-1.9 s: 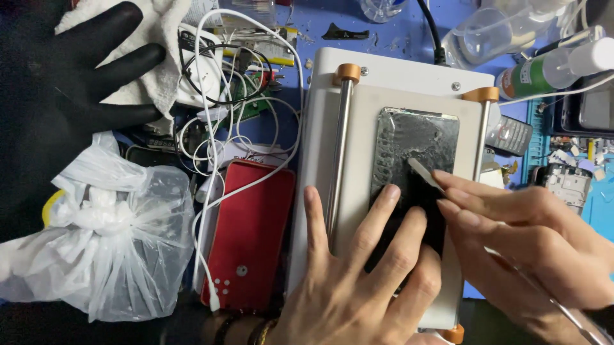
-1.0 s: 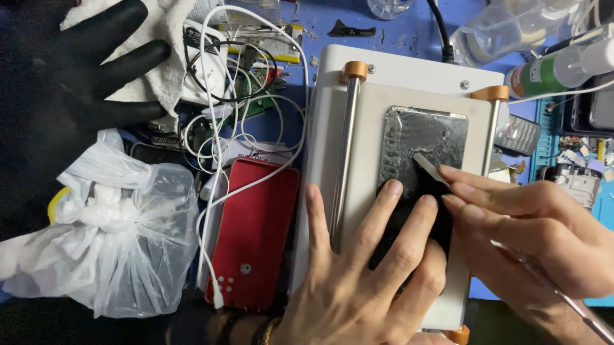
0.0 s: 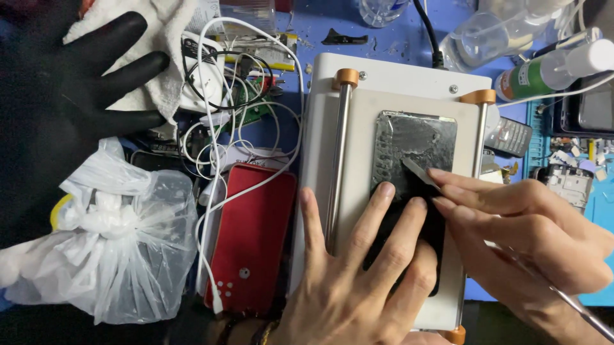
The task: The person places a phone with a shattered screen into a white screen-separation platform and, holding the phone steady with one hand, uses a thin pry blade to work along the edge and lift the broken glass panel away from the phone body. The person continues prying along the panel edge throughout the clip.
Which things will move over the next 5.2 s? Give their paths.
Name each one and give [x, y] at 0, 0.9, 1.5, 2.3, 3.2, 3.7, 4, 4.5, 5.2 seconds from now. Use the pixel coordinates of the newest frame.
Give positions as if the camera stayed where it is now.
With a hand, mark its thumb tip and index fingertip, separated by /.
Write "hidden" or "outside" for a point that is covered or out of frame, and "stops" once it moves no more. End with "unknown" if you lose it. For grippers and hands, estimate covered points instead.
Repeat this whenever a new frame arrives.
thin metal pry blade tool: [503, 252] [494, 248] [496, 244] [489, 244] [487, 246] [486, 245] [498, 251] [504, 254] [520, 274]
left hand: [465, 340]/[413, 251] [465, 340]/[416, 252] [460, 333]/[416, 251] [463, 343]/[415, 250] [466, 342]/[413, 254] outside/[414, 254] outside/[415, 255] [415, 274]/[418, 252] outside/[417, 249]
right hand: [443, 202]/[467, 211] [434, 204]/[459, 207] [434, 207]/[457, 206] [430, 194]/[445, 196] [429, 200]/[444, 197] [421, 199]/[440, 194] [431, 192]/[451, 197] [460, 216]/[464, 200] [455, 215]/[465, 202]

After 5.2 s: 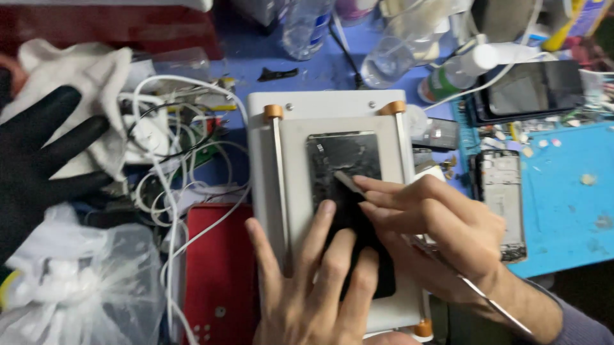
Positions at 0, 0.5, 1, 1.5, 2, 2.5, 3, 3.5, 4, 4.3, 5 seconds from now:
thin metal pry blade tool: [434, 254] [416, 242] [403, 235] [402, 237] [402, 237] [399, 238] [401, 237] [400, 238] [404, 232] [406, 231] [403, 243]
left hand: [421, 337]/[363, 251] [410, 334]/[360, 254] [411, 326]/[359, 255] [410, 325]/[357, 258] [411, 324]/[358, 256] [409, 322]/[356, 254] [412, 326]/[357, 256] [413, 325]/[357, 254] [416, 327]/[359, 252] [414, 330]/[359, 251] [409, 322]/[361, 245]
right hand: [379, 213]/[377, 201] [357, 200]/[371, 200] [348, 194]/[360, 193] [348, 198]/[360, 197] [346, 200]/[359, 197] [344, 193]/[356, 193] [343, 193]/[355, 194] [345, 197]/[357, 196] [346, 191]/[357, 194] [352, 188]/[359, 192] [349, 207]/[356, 201]

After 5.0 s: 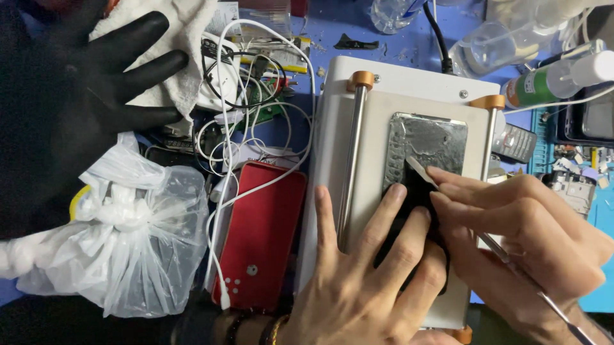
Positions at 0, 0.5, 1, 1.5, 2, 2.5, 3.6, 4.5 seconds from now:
thin metal pry blade tool: [500, 252] [498, 251] [496, 247] [498, 245] [504, 243] [501, 249] [503, 247] [513, 253]
left hand: [468, 335]/[428, 244] [472, 336]/[424, 249] [468, 335]/[426, 245] [468, 340]/[426, 246] [472, 342]/[429, 248] outside/[426, 252] [472, 344]/[422, 252] outside/[423, 248]
right hand: [436, 201]/[453, 196] [434, 196]/[451, 194] [433, 192]/[452, 193] [433, 184]/[448, 185] [435, 182]/[459, 192] [438, 185]/[455, 189] [438, 190]/[457, 190] [445, 193]/[465, 199]

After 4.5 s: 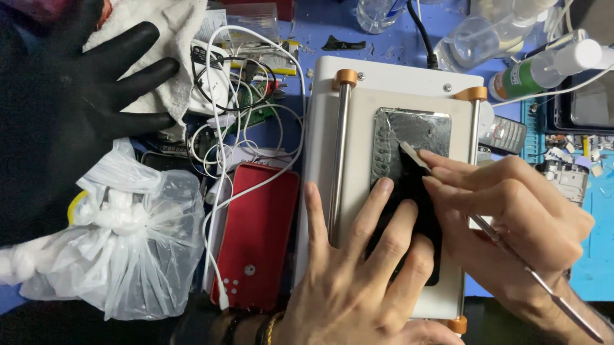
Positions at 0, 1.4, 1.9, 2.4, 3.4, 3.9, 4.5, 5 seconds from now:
thin metal pry blade tool: [497, 238] [499, 232] [494, 236] [503, 232] [498, 241] [502, 234] [515, 245] [508, 236]
left hand: [462, 337]/[413, 240] [465, 338]/[414, 245] [463, 337]/[414, 245] [464, 340]/[411, 246] [465, 340]/[415, 245] [464, 339]/[412, 245] [465, 338]/[415, 244] [465, 338]/[423, 227]
right hand: [430, 183]/[448, 187] [435, 172]/[450, 175] [430, 178]/[452, 184] [440, 175]/[460, 183] [438, 183]/[459, 193] [436, 177]/[455, 185] [448, 193]/[466, 197] [442, 181]/[460, 186]

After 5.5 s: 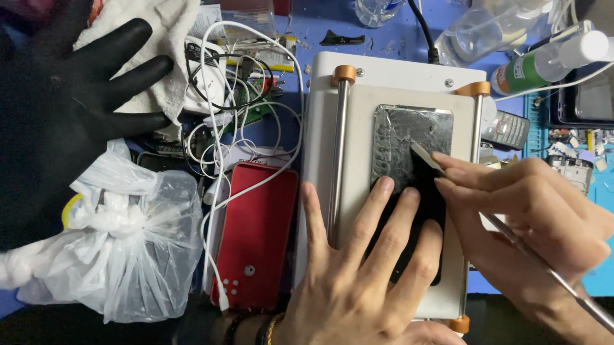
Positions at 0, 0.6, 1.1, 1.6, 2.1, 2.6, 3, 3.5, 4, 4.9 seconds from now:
thin metal pry blade tool: [513, 238] [523, 239] [527, 232] [526, 232] [534, 235] [527, 229] [526, 243] [524, 235] [530, 236] [535, 234]
right hand: [444, 188]/[463, 190] [456, 181]/[474, 189] [455, 182]/[474, 185] [457, 193]/[473, 190] [461, 180]/[492, 200] [455, 181]/[479, 190] [454, 188]/[479, 202] [452, 186]/[470, 190] [459, 172]/[480, 186] [462, 178]/[488, 197]

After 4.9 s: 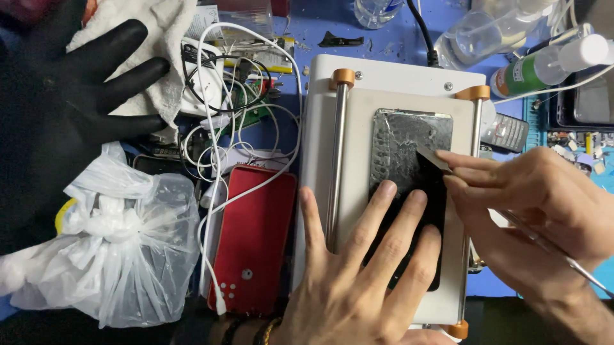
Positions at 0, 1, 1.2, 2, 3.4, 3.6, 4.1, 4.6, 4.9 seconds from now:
thin metal pry blade tool: [526, 230] [532, 237] [546, 243] [555, 230] [531, 216] [524, 216] [527, 228] [531, 225] [530, 231]
left hand: [464, 339]/[425, 226] [417, 268]/[425, 229] [421, 271]/[428, 231] [466, 341]/[427, 232] [460, 340]/[425, 234] stops
right hand: [454, 176]/[479, 195] [461, 190]/[489, 204] [467, 190]/[495, 206] [474, 180]/[496, 191] [465, 173]/[491, 186] [457, 174]/[482, 184] [455, 176]/[479, 188] [459, 177]/[485, 191] [456, 175]/[477, 186]

